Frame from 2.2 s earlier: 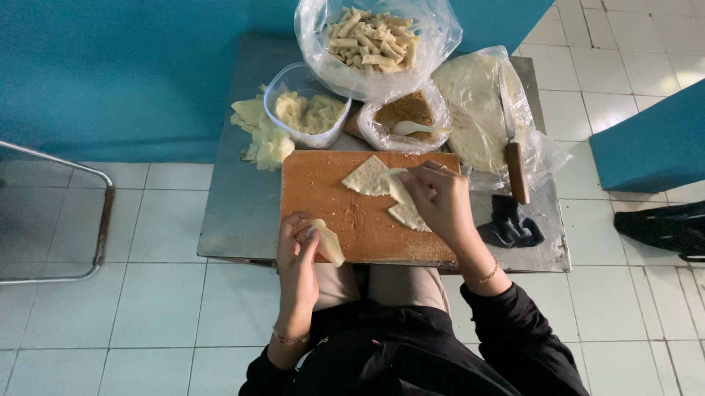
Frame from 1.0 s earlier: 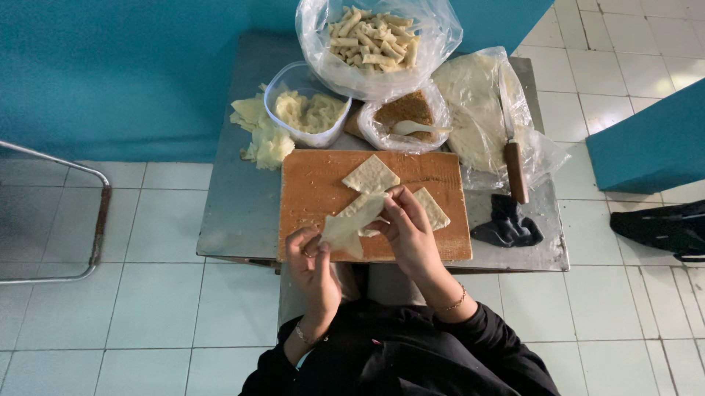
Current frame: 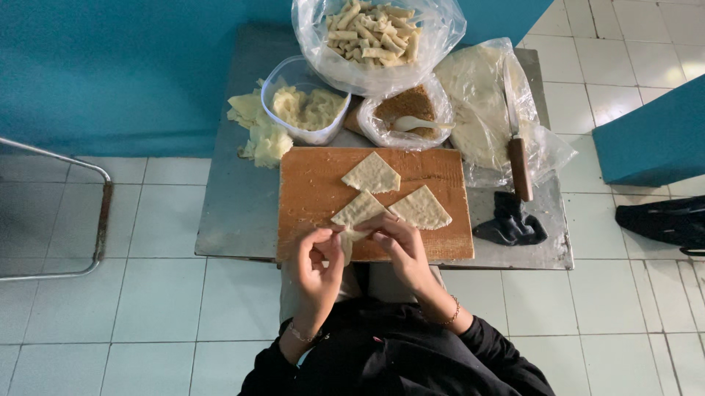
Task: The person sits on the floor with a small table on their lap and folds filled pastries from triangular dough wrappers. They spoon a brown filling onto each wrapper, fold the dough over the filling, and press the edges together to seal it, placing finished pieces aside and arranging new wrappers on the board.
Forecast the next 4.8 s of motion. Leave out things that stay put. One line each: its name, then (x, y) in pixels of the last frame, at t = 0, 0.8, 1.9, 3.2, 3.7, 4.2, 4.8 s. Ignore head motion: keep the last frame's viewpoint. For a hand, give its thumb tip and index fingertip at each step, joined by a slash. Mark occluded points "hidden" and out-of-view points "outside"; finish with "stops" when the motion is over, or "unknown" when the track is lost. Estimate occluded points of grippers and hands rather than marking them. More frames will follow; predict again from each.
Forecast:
thin triangular dough wrapper: (347, 241) (352, 243) (366, 251) (329, 246) (349, 251) (313, 201) (338, 207)
left hand: (342, 241)/(330, 230) (344, 246)/(331, 238) (372, 262)/(346, 269) (324, 241)/(315, 249) (343, 246)/(337, 230) (308, 200)/(307, 177) (339, 197)/(342, 193)
right hand: (377, 239)/(361, 231) (365, 247)/(365, 233) (368, 259)/(368, 223) (394, 231)/(389, 221) (378, 230)/(363, 230) (331, 213)/(346, 211) (380, 242)/(384, 226)

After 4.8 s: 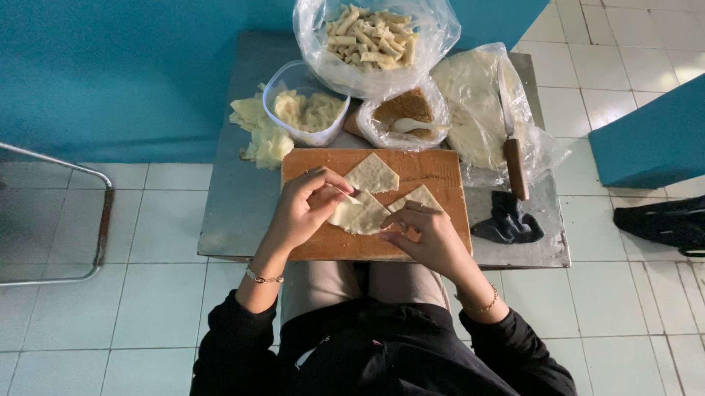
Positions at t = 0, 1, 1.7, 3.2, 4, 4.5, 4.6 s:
thin triangular dough wrapper: (339, 205) (352, 231) (349, 237) (308, 190) stops
left hand: (341, 195)/(343, 190) (358, 236)/(363, 221) (346, 230)/(344, 225) (328, 230)/(333, 222) (376, 221)/(377, 196) (385, 209)/(386, 182) (385, 209)/(386, 183)
right hand: (381, 239)/(385, 223) (369, 235)/(377, 226) (373, 224)/(380, 221) (387, 235)/(387, 227) (406, 185)/(401, 169) (398, 185)/(391, 174) (398, 186)/(392, 175)

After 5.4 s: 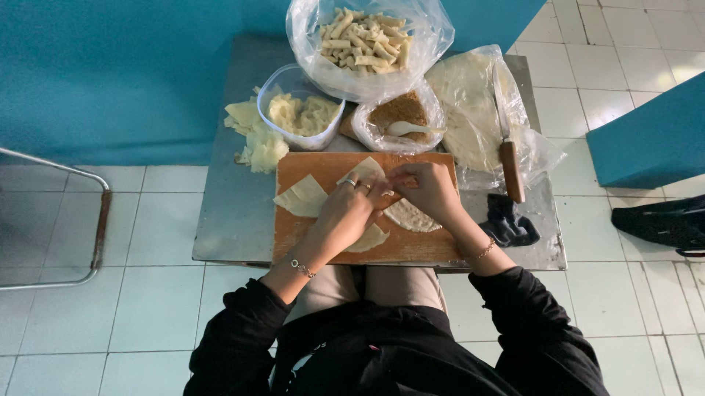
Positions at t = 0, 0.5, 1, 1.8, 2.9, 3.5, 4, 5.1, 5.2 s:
left hand: (379, 210)/(385, 179) (378, 210)/(382, 179) (381, 208)/(381, 185) (378, 206)/(380, 186) (387, 215)/(395, 183) (327, 222)/(331, 210) (272, 198)/(268, 187) (319, 206)/(301, 183) (316, 205)/(298, 182)
right hand: (390, 184)/(390, 174) (392, 183)/(395, 176) (403, 183)/(406, 179) (392, 185)/(402, 157) (424, 188)/(420, 180) (418, 166)/(411, 147) (283, 150)/(262, 140) (321, 125)/(329, 119) (306, 113)/(306, 107)

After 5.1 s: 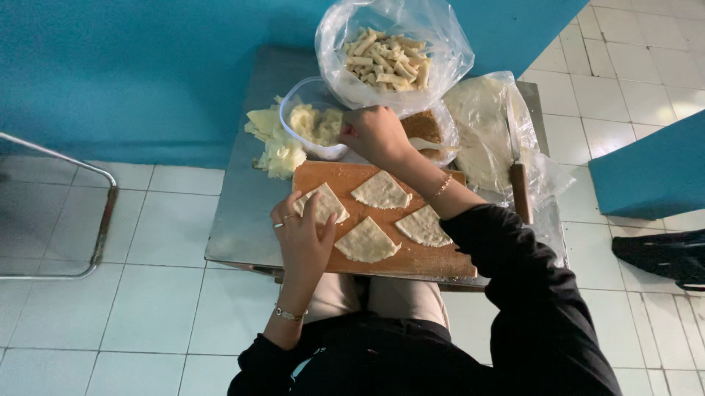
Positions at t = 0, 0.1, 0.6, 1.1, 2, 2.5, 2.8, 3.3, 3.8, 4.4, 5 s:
left hand: (335, 217)/(319, 193) (332, 216)/(317, 192) (334, 216)/(316, 192) (331, 218)/(323, 202) (332, 221)/(327, 209) (333, 225)/(329, 204) (333, 227)/(329, 210) (331, 228)/(328, 211) (331, 226)/(328, 209) (377, 229)/(372, 201) (375, 228)/(372, 200)
right hand: (341, 138)/(349, 132) (327, 125)/(328, 120) (309, 113)/(305, 90) (320, 116)/(320, 97) (349, 200)/(330, 185) (350, 211)/(328, 199) (355, 203)/(332, 188) (350, 210)/(326, 192) (376, 197)/(351, 165) (410, 195)/(396, 169) (408, 196)/(390, 174)

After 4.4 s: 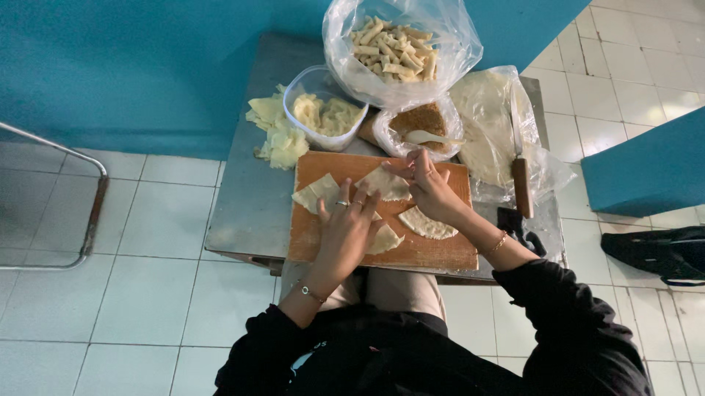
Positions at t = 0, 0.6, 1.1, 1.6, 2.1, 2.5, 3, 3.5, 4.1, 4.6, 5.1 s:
left hand: (382, 221)/(378, 192) (380, 219)/(377, 191) (380, 217)/(376, 190) (377, 218)/(376, 195) (338, 228)/(334, 209) (337, 231)/(334, 210) (369, 250)/(372, 231) stops
right hand: (415, 187)/(401, 161) (413, 189)/(395, 166) (417, 189)/(398, 171) (410, 187)/(395, 163) (348, 215)/(334, 194) (352, 208)/(337, 193) (402, 219)/(395, 204) (401, 242)/(380, 216) (402, 243)/(385, 228) (399, 242)/(385, 228) (402, 237)/(377, 213)

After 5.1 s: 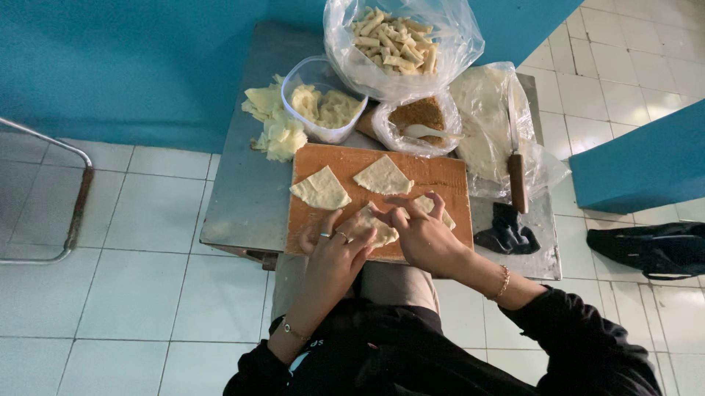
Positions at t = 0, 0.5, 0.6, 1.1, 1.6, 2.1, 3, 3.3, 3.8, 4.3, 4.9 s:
left hand: (370, 247)/(373, 230) (370, 249)/(373, 230) (371, 248)/(373, 230) (367, 247)/(371, 229) (369, 250)/(372, 233) (364, 249)/(364, 229) (368, 248)/(369, 229) (398, 256)/(402, 228) (419, 253)/(421, 217) stops
right hand: (403, 231)/(379, 206) (396, 241)/(378, 226) (398, 240)/(381, 228) (395, 232)/(382, 223) (379, 164)/(375, 142) (336, 116)/(327, 105) (357, 123)/(348, 108) (448, 188)/(432, 154) (450, 221)/(431, 193) (440, 218)/(423, 207) (456, 216)/(433, 194)

